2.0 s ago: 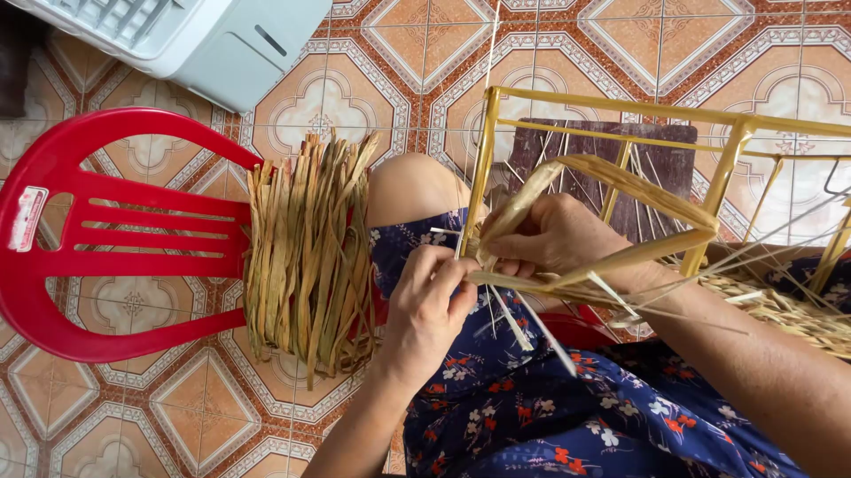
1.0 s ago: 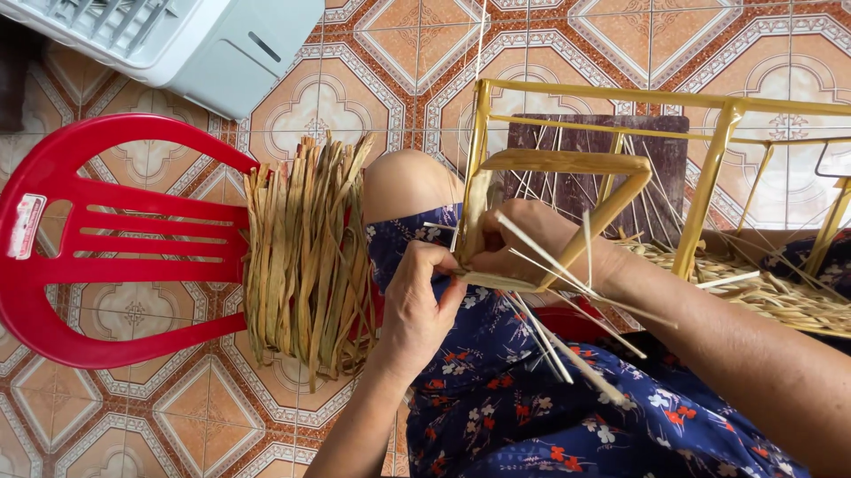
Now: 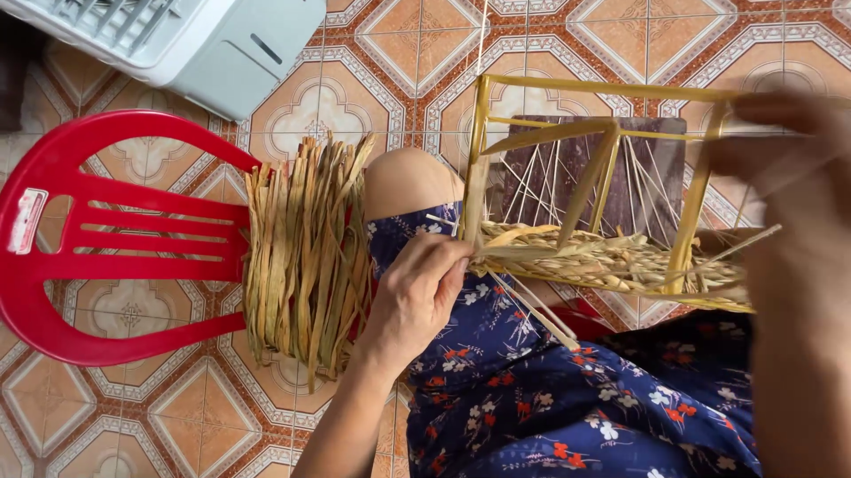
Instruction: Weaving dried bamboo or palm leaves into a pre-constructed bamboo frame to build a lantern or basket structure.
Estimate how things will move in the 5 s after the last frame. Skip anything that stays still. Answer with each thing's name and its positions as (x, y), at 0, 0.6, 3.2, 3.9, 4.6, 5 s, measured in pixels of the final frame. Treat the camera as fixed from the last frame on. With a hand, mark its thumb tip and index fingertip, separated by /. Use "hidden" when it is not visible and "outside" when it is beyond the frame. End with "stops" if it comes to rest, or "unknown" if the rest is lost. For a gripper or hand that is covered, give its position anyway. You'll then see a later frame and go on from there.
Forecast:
long dried leaf strip: (585, 127) (542, 173) (567, 386) (595, 60) (537, 159) (532, 177)
yellow partly woven basket frame: (678, 197) (702, 211) (696, 194) (701, 200) stops
left hand: (467, 258)/(467, 251) (467, 257)/(465, 257) (474, 275)/(471, 256) (476, 261)/(477, 247) (497, 276)/(488, 252) (491, 265)/(481, 244)
right hand: (747, 176)/(718, 168) (495, 276)/(473, 280) unknown

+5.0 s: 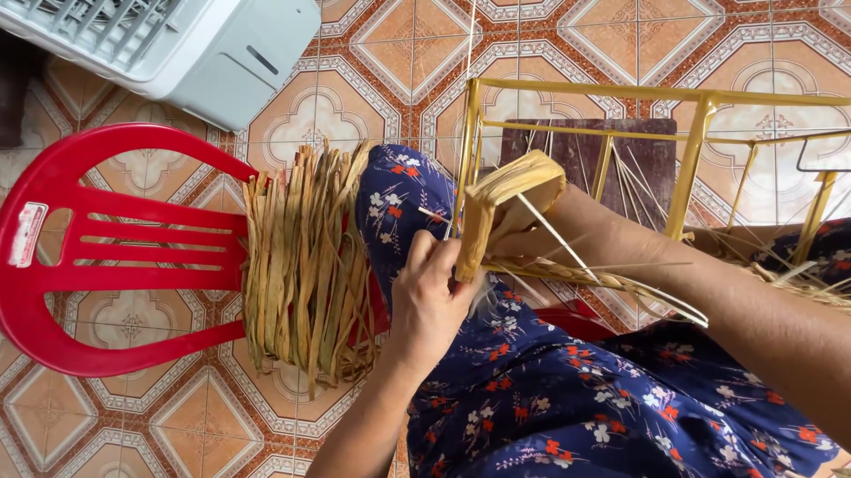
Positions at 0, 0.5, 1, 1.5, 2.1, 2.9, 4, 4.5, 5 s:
long dried leaf strip: (512, 179) (481, 213) (468, 217) (483, 204) (488, 119) (473, 365) (443, 395) (493, 24) (549, 81)
left hand: (478, 268)/(465, 247) (477, 270)/(463, 257) (471, 272)/(460, 250) (470, 282)/(466, 263) (465, 259)/(465, 259) (464, 256)/(461, 259) (451, 253)/(467, 256) (470, 269)/(464, 252) (485, 276)/(474, 255)
right hand: (497, 252)/(493, 244) (492, 270)/(479, 260) (491, 270)/(493, 261) (495, 273)/(492, 265) (677, 252)/(652, 269) (502, 433)/(490, 436) outside outside outside/(588, 1)

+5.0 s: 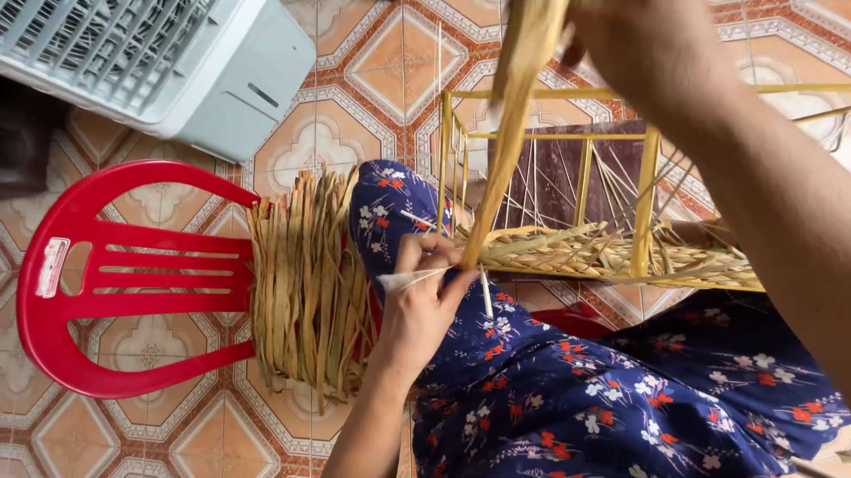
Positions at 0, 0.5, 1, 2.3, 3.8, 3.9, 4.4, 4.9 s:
long dried leaf strip: (519, 86) (495, 187) (472, 254) (479, 214) (681, 349) (688, 354) (310, 76) (570, 20)
yellow partly woven basket frame: (648, 186) (653, 188) (657, 184) (658, 185) (676, 191) (675, 189) (656, 193) (660, 193)
left hand: (475, 274)/(462, 254) (483, 270)/(468, 250) (477, 273)/(455, 253) (468, 260)/(466, 257) (481, 283)/(477, 268) (483, 284)/(475, 265) (478, 279)/(475, 255) (472, 270)/(472, 252)
right hand: outside/(549, 11) (499, 185)/(499, 177) (495, 259)/(478, 246) (486, 307)/(473, 316) unknown

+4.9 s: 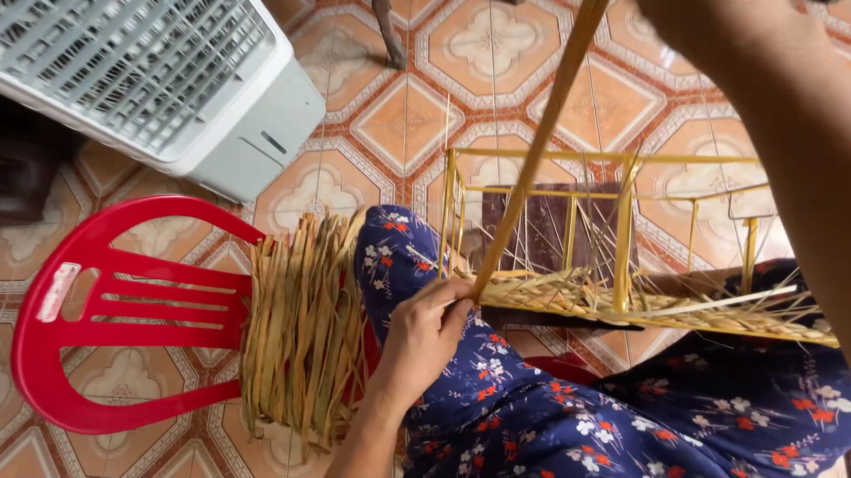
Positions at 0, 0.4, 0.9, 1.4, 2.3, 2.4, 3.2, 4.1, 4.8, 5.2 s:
long dried leaf strip: (558, 93) (517, 246) (546, 261) (519, 259) (508, 225) (508, 197) (491, 288) (557, 414) (455, 141) (472, 156)
left hand: (470, 303)/(470, 287) (479, 310)/(482, 292) (487, 314)/(488, 294) (484, 307)/(466, 293) (478, 299)/(476, 293) (476, 294)/(475, 295) (479, 285)/(476, 293) (480, 299)/(489, 293) (479, 279)/(478, 293) (481, 278)/(481, 279)
right hand: (602, 14)/(597, 30) (512, 233)/(500, 227) (503, 280)/(498, 282) (491, 306)/(487, 291) (515, 283)/(511, 267) (596, 253)/(568, 223) (507, 393)/(500, 398) outside (563, 6)/(548, 15) (488, 185)/(460, 176)

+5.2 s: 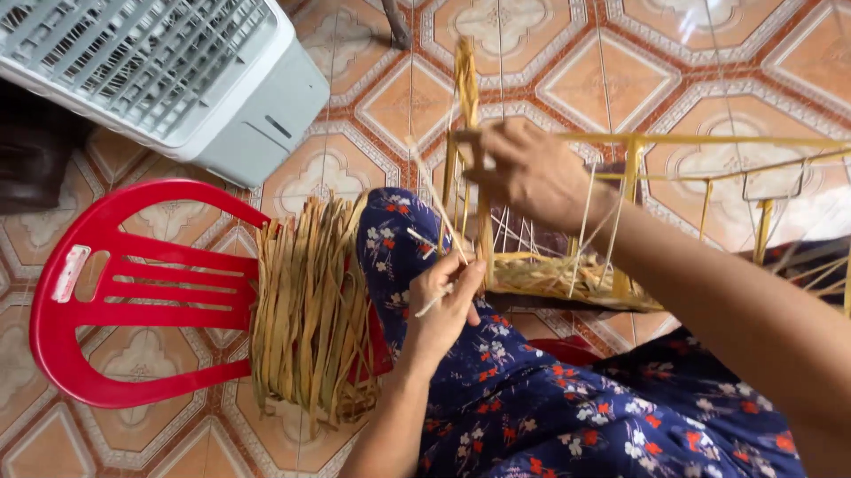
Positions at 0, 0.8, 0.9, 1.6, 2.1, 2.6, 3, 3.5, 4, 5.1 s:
long dried leaf strip: (473, 146) (508, 241) (508, 245) (482, 293) (491, 265) (491, 202) (486, 324) (502, 389) (657, 380) (492, 286)
yellow partly woven basket frame: (638, 222) (643, 222) (644, 222) (649, 227) (646, 227) (652, 223) (645, 220) (646, 222) (656, 218) (658, 220)
left hand: (482, 269)/(483, 270) (498, 292)/(483, 276) (498, 291)/(480, 276) (499, 298)/(483, 285) (487, 288)/(484, 283) (488, 282)/(493, 281) (488, 279)/(487, 277) (490, 276)/(479, 280) (464, 310)/(460, 291) (503, 247)/(503, 255)
right hand: (490, 176)/(460, 166) (502, 256)/(499, 252) (499, 253)/(497, 255) (492, 282)/(514, 280) (579, 254)/(566, 210) (503, 309)/(488, 311) (514, 425)/(507, 429) (510, 396)/(508, 408) (692, 397)/(669, 424) (515, 240)/(501, 216)

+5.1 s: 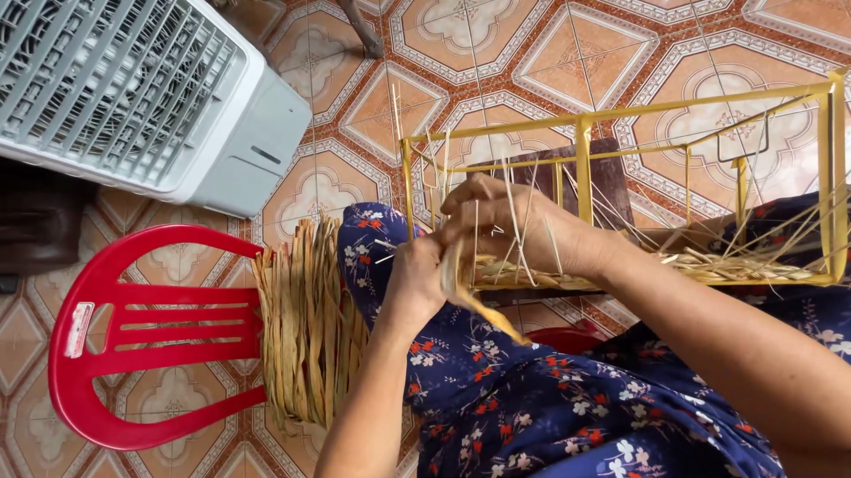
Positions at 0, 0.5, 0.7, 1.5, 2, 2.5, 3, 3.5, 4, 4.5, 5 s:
long dried leaf strip: (459, 285) (525, 110) (530, 118) (499, 212) (472, 229) (486, 215) (483, 330) (517, 381) (485, 406) (485, 158) (472, 166)
left hand: (467, 245)/(471, 251) (469, 265)/(466, 262) (467, 275)/(464, 265) (484, 283)/(466, 263) (476, 286)/(461, 250) (465, 267)/(445, 224) (461, 266)/(441, 223) (462, 263)/(450, 225) (443, 262)/(456, 270) (484, 262)/(471, 267) (484, 258)/(470, 257)
right hand: (470, 237)/(452, 216) (535, 62)/(561, 25) (562, 76)/(544, 58) (525, 233)/(526, 225) (478, 283)/(471, 258) (643, 293)/(619, 276) (524, 424)/(535, 427) (508, 364)/(506, 381) (497, 426)/(495, 448) (497, 136)/(444, 149) (492, 171)/(458, 162)

